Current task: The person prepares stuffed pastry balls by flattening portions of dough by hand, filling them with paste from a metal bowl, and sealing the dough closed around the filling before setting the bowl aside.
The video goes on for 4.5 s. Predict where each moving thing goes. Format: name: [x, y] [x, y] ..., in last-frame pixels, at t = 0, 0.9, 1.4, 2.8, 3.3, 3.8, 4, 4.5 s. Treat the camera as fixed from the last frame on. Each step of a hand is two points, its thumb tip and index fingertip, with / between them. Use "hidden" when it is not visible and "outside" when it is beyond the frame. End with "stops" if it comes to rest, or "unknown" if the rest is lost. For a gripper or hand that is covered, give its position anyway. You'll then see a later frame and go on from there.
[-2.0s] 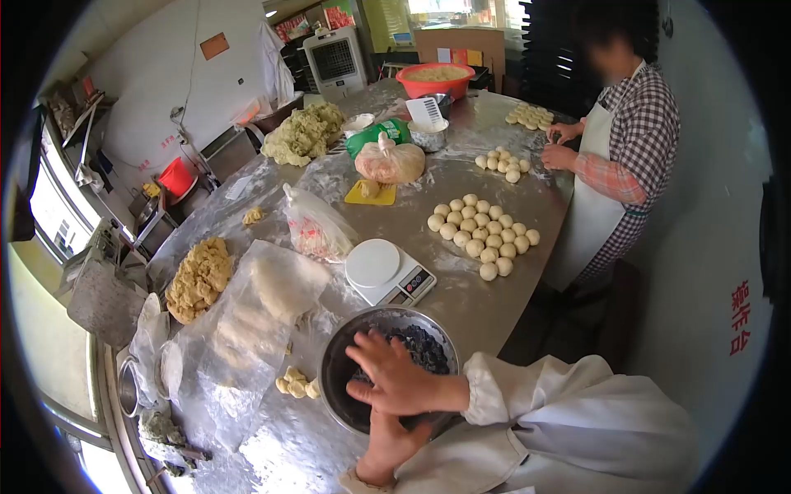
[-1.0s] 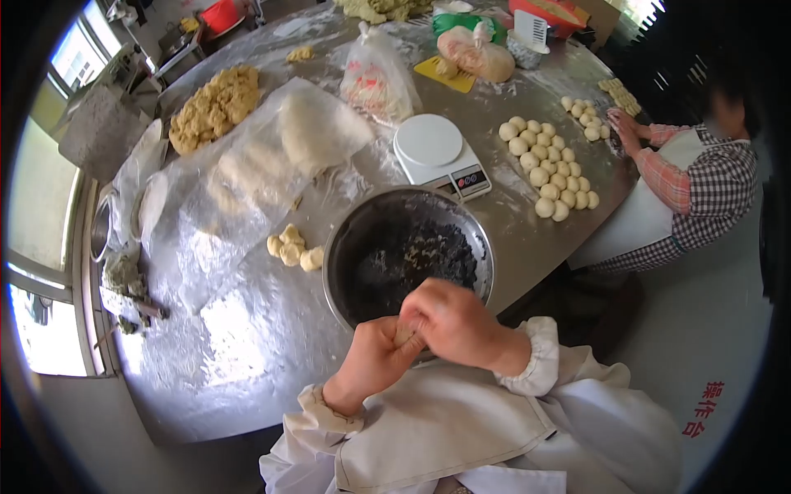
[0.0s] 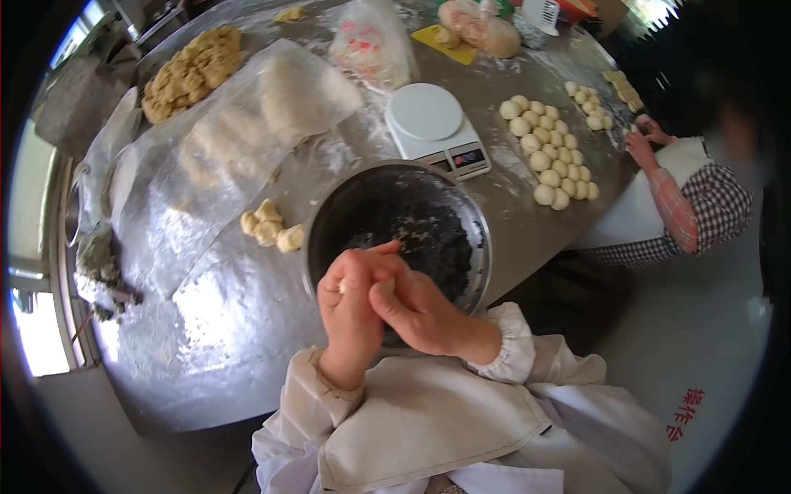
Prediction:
pale dough piece: [349, 287] [535, 174] [528, 175] stops
pale dough piece: [290, 238] [290, 238] [290, 238] [290, 315] [287, 318] [284, 320] [282, 339] [307, 327]
left hand: [347, 262]/[386, 270] [309, 266]/[323, 248] [271, 299]/[286, 283] [300, 319]/[283, 308] [295, 315]/[280, 289] [296, 335]/[281, 313] [274, 337]/[272, 329] [297, 320]/[307, 299]
right hand: [372, 292]/[360, 266] [533, 173]/[543, 158] [530, 172]/[535, 170] [412, 257]/[401, 247] [410, 258]/[404, 249] [410, 261]/[410, 255] [391, 284]/[386, 272] [355, 311]/[346, 295]

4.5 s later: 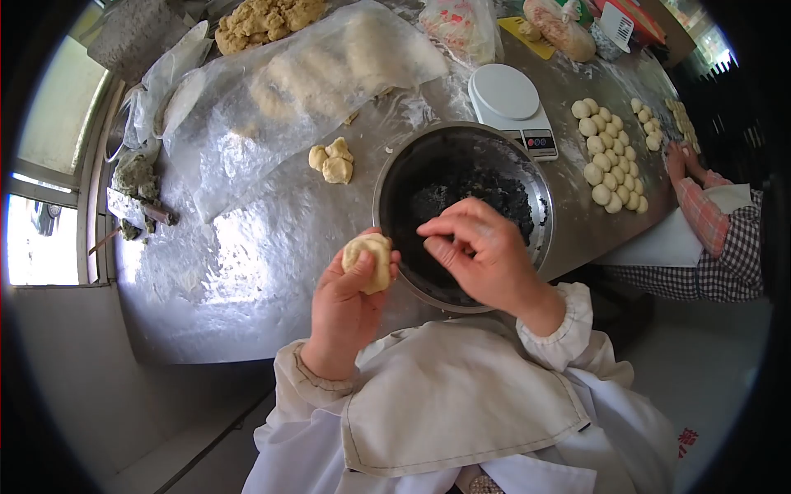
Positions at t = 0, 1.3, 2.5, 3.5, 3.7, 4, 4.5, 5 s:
pale dough piece: [368, 262] [461, 240] [456, 237] [464, 239] [459, 235] [468, 233] [475, 233] [496, 231]
left hand: [364, 250]/[376, 232] [439, 216]/[470, 214] [439, 214]/[455, 211] [487, 255]/[479, 225] [473, 242]/[468, 220] [461, 218]/[475, 210] [471, 237]/[480, 214] [470, 221]/[486, 206]
right hand: [432, 248]/[428, 229] [474, 240]/[466, 213] [496, 248]/[491, 230] [478, 220]/[476, 202] [507, 193]/[506, 181] [468, 269]/[483, 199] [463, 271]/[462, 214] [467, 218]/[466, 202]

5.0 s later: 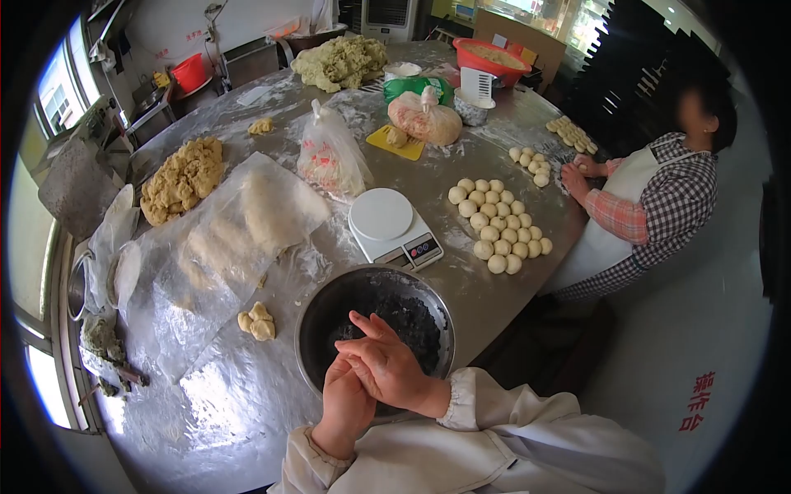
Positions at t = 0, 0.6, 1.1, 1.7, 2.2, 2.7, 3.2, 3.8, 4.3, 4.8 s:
pale dough piece: [363, 365] [366, 363] [371, 367] [363, 370] [357, 372] [348, 391] [325, 367] [404, 298] [470, 232] [471, 234]
left hand: [360, 353]/[371, 335] [354, 378]/[359, 335] [416, 423]/[370, 332] [412, 396]/[401, 351] [371, 377]/[365, 361] [360, 372]/[365, 358] [261, 348]/[308, 361] [289, 353]/[320, 313] [317, 345]/[331, 333] [324, 352]/[337, 340]
right hand: [350, 356]/[343, 346] [347, 364]/[336, 340] [346, 374]/[358, 306] [334, 364]/[342, 312] [353, 384]/[352, 371] [401, 311]/[399, 307] [324, 377]/[322, 343] [403, 306]/[403, 284] [469, 237]/[475, 224] [466, 241]/[472, 226]

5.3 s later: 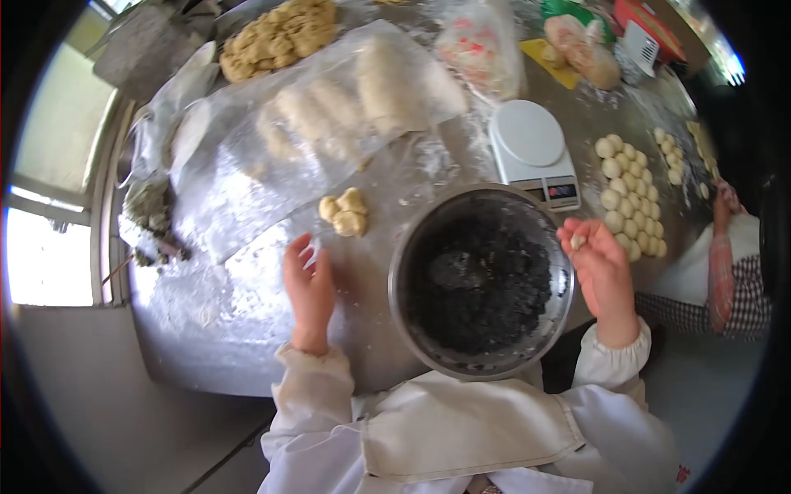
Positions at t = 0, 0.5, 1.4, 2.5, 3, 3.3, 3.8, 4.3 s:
pale dough piece: [330, 209] [332, 213] hidden hidden [347, 355] [422, 337] [453, 311] [481, 293]
left hand: [323, 251]/[308, 237] [327, 224]/[334, 197] [361, 349]/[345, 325] [387, 330]/[366, 295] [342, 341]/[343, 337] [418, 322]/[437, 304] [455, 295]/[471, 286] [465, 266]/[497, 265]
right hand: [576, 246]/[575, 229] [526, 295]/[520, 286] [351, 348]/[346, 338] [510, 298]/[513, 268] [500, 295]/[497, 270] [472, 344]/[484, 322] [472, 363]/[473, 348] [486, 294]/[488, 270]

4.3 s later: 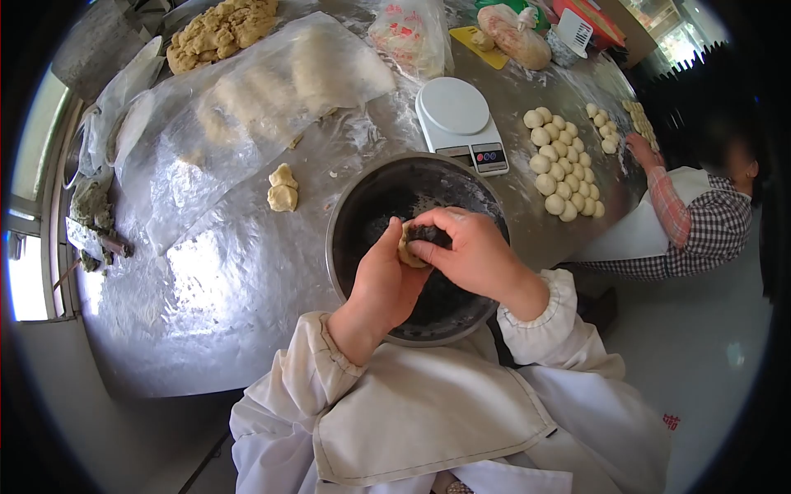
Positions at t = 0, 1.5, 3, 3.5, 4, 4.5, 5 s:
pale dough piece: [414, 246] [403, 243] [437, 240] [431, 236] [451, 234] [424, 242] [395, 249]
left hand: [395, 220]/[426, 217] [390, 225]/[404, 215] [435, 237]/[448, 206] [429, 241]/[450, 219] [439, 245]/[446, 208] [388, 285]/[402, 190] [395, 228]/[440, 203]
right hand: [418, 243]/[417, 220] [454, 224]/[453, 206] [467, 216]/[438, 203] [431, 246]/[422, 215] [484, 204]/[450, 178] [433, 227]/[422, 239] [428, 211]/[441, 145]

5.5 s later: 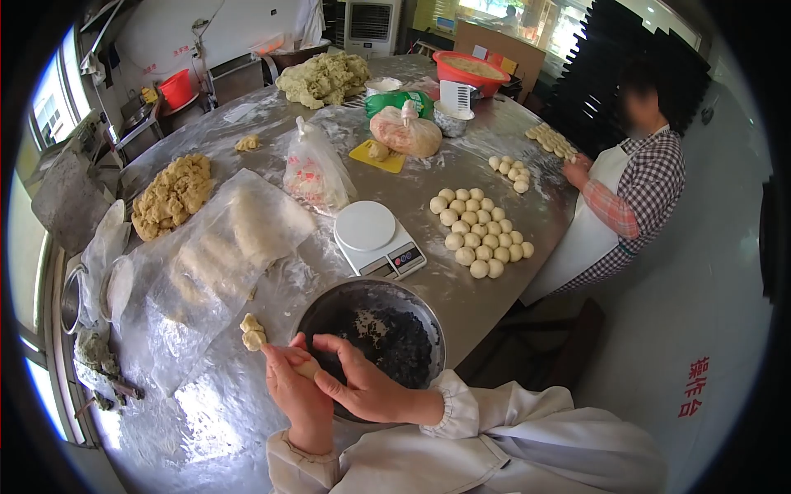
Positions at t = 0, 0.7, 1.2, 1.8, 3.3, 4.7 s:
pale dough piece: [307, 368] [324, 376] [308, 375] [330, 366] [468, 224] [454, 222]
left hand: [258, 349]/[295, 361] [292, 363]/[329, 347] [314, 365]/[337, 357] [260, 357]/[301, 320] [321, 365]/[324, 363] [275, 371]/[277, 364]
right hand: [318, 375]/[315, 341] [337, 354]/[318, 373] [329, 370]/[317, 363] [346, 341]/[326, 359] [461, 226]/[474, 213] [427, 240]/[435, 218]

